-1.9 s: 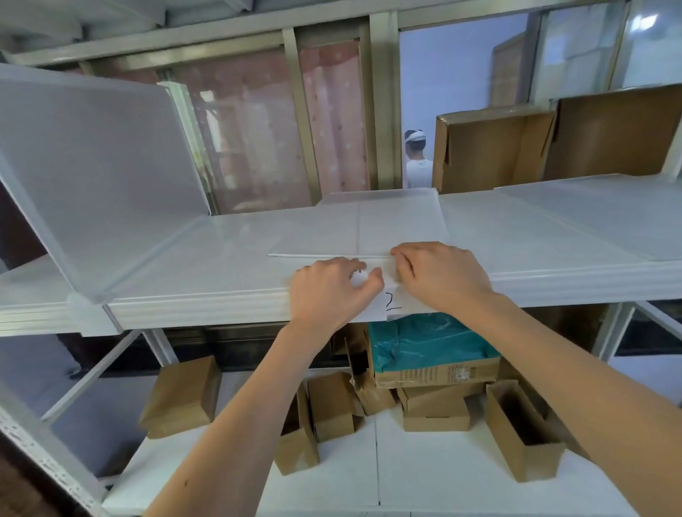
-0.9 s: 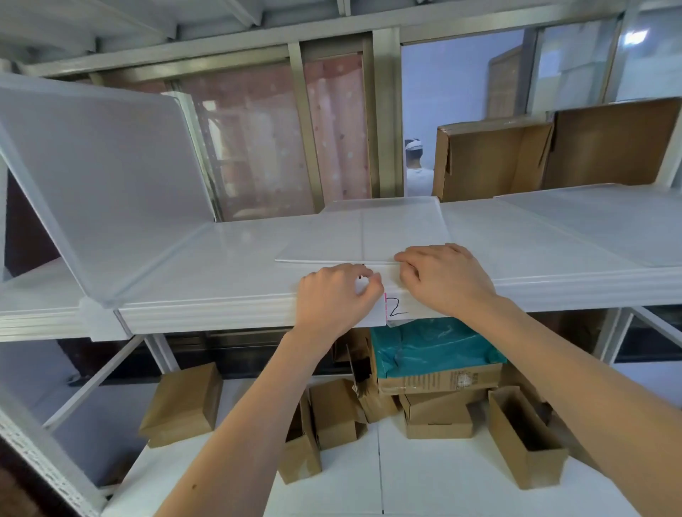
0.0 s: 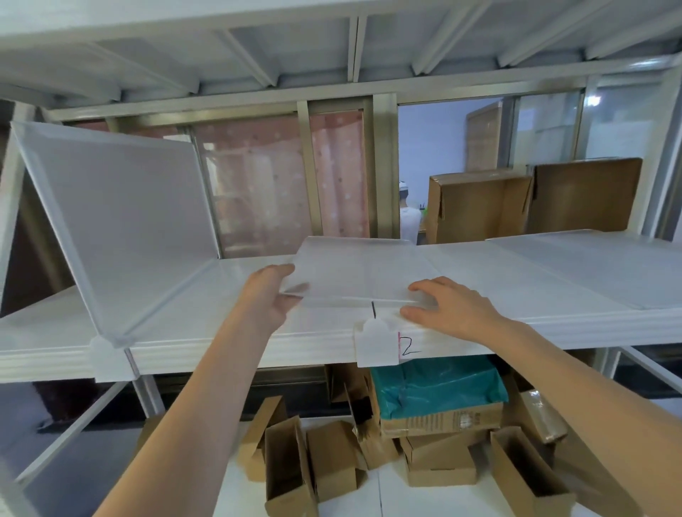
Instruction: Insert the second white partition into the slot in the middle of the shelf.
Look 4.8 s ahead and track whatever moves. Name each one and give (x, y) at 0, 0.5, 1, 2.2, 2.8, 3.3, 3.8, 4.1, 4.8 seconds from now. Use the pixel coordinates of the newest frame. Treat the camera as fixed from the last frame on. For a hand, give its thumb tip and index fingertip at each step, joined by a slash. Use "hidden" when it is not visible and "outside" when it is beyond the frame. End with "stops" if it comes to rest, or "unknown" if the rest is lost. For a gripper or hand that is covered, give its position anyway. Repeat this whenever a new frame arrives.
translucent white partition panel: (358, 269) (345, 217) (351, 187) (343, 198) (366, 184) (358, 187) (358, 186) (355, 187) (362, 185)
left hand: (298, 269)/(287, 266) (364, 255)/(356, 234) (368, 308)/(370, 286) (369, 314)/(371, 313) (376, 322)/(374, 330) (364, 308)/(367, 320) (368, 341)/(377, 337) (365, 328)/(375, 333) (368, 293)/(379, 302)
right hand: (400, 308)/(409, 287) (389, 281)/(382, 256) (376, 254)/(361, 218) (364, 264)/(365, 220) (369, 257)/(371, 215) (368, 256)/(363, 215) (362, 256)/(364, 218) (354, 254)/(353, 224) (373, 237)/(365, 232)

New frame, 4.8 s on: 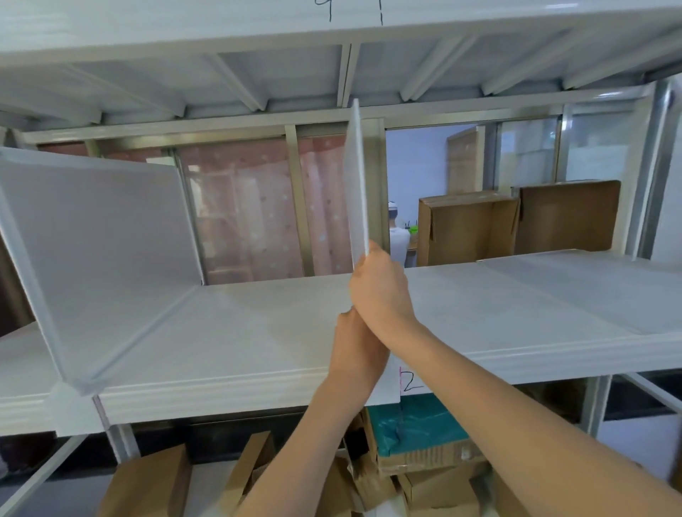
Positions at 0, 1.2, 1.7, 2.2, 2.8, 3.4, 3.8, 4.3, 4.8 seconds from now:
translucent white partition panel: (357, 211) (360, 218) (358, 215) (360, 219) (360, 229) (360, 229) (361, 227) (353, 235) (353, 235)
left hand: (366, 324)/(377, 333) (376, 341)/(375, 333) unknown
right hand: (370, 265)/(361, 259) (359, 272)/(358, 273) (367, 244)/(363, 256) (365, 270)/(360, 287) (365, 321)/(361, 330) (364, 325)/(361, 330) (367, 337)/(365, 324) (393, 342)/(374, 350) (531, 303)/(501, 318)

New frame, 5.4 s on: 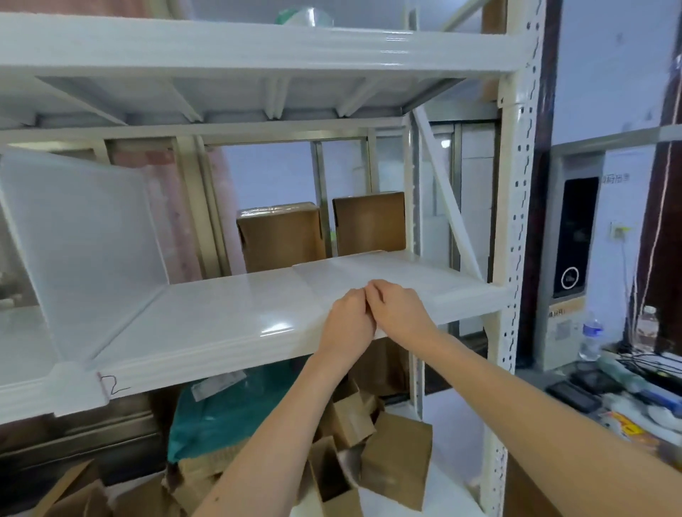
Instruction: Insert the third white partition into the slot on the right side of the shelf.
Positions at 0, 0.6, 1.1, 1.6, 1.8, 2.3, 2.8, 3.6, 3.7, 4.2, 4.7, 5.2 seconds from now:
white plastic slot clip: hidden hidden hidden hidden hidden (427, 313) (414, 312) (405, 315) (403, 317) (391, 319) (379, 322) (377, 323)
left hand: (375, 304)/(379, 298) (415, 301)/(407, 302) (422, 304)/(419, 303) (422, 299)/(404, 297) (424, 295)/(412, 301) (418, 290)/(402, 293) (406, 294)/(390, 296) (402, 294)/(378, 301) (397, 296)/(380, 300) (398, 297)/(363, 295) (379, 300)/(367, 298) (383, 297)/(351, 296)
right hand: (371, 285)/(366, 299) (408, 288)/(394, 288) (419, 278)/(415, 297) (421, 286)/(418, 295) (423, 279)/(424, 301) (426, 297)/(434, 302) (424, 285)/(429, 295) (410, 284)/(418, 302) (410, 285)/(418, 302) (405, 283)/(410, 295) (399, 282)/(408, 301) (399, 282)/(406, 301)

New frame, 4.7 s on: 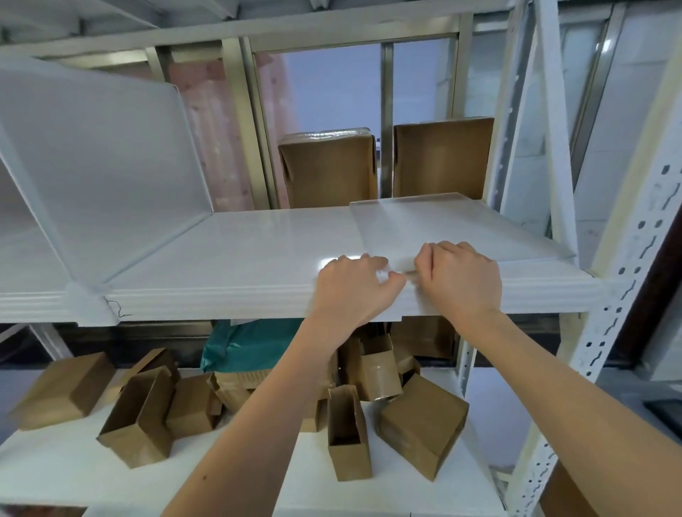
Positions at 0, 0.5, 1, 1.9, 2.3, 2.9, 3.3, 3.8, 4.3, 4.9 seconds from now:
translucent white partition panel: (445, 228) (445, 228) (445, 228) (445, 228) (432, 228) (413, 197) (334, 154) (337, 135) (347, 127) (354, 124)
white plastic slot clip: (384, 298) (381, 299) (380, 301) (368, 301) stops
left hand: (395, 268)/(387, 261) (399, 266)/(368, 255) (384, 265)/(365, 283) (386, 253)/(379, 250) (343, 213)/(340, 223) (372, 204)/(378, 202) (452, 265)/(437, 261) (379, 234)/(378, 258) (376, 217)/(371, 229) (375, 206)/(369, 224)
right hand: (430, 249)/(438, 275) (429, 248)/(436, 275) (434, 248)/(440, 277) (417, 253)/(424, 261) (385, 255)/(399, 262) (459, 228)/(458, 224) (359, 167)/(371, 182) (343, 188)/(350, 179) (363, 170)/(359, 142) (363, 175)/(359, 154)

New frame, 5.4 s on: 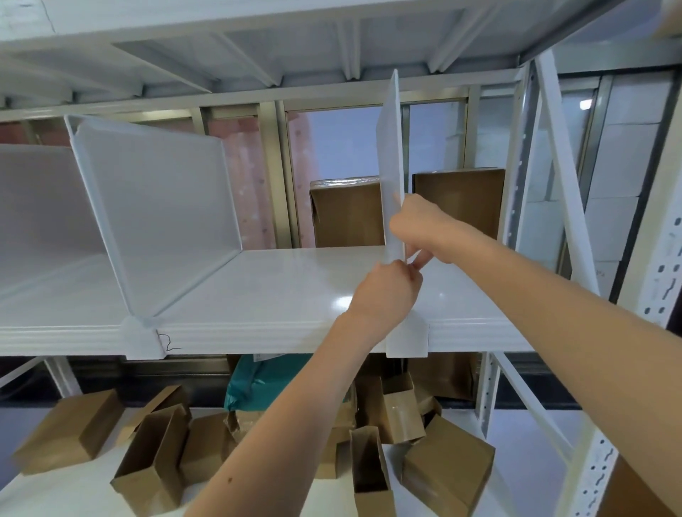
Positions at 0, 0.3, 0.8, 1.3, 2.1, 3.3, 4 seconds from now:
translucent white partition panel: (392, 179) (382, 189) (398, 189) (394, 180) (405, 174) (379, 172) (398, 177)
left hand: (397, 272)/(395, 274) (415, 303)/(404, 295) (419, 301)/(402, 296) (409, 280)/(411, 280) (409, 261)/(419, 267) (396, 257)/(405, 262) (411, 271)/(405, 281)
right hand: (405, 225)/(394, 204) (388, 233)/(382, 223) (404, 246)/(399, 246) (399, 243)/(397, 247) (411, 196)/(406, 185) (395, 206)/(389, 196) (406, 212)/(400, 214)

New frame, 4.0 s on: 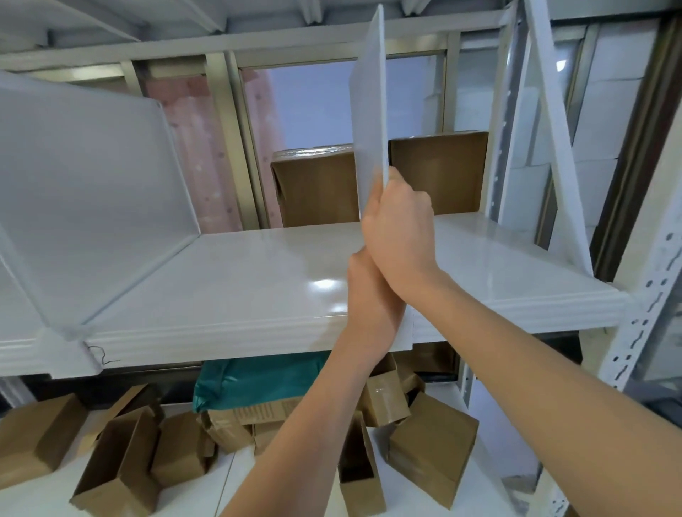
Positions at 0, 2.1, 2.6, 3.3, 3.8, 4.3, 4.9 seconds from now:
translucent white partition panel: (371, 139) (370, 153) (371, 154) (369, 155) (368, 162) (376, 165) (374, 163)
right hand: (383, 183)/(375, 186) (376, 231)/(375, 233) (377, 232)/(376, 231) (375, 224)/(373, 231) (372, 239)/(370, 251) (376, 265)/(374, 285) (379, 273)/(374, 290)

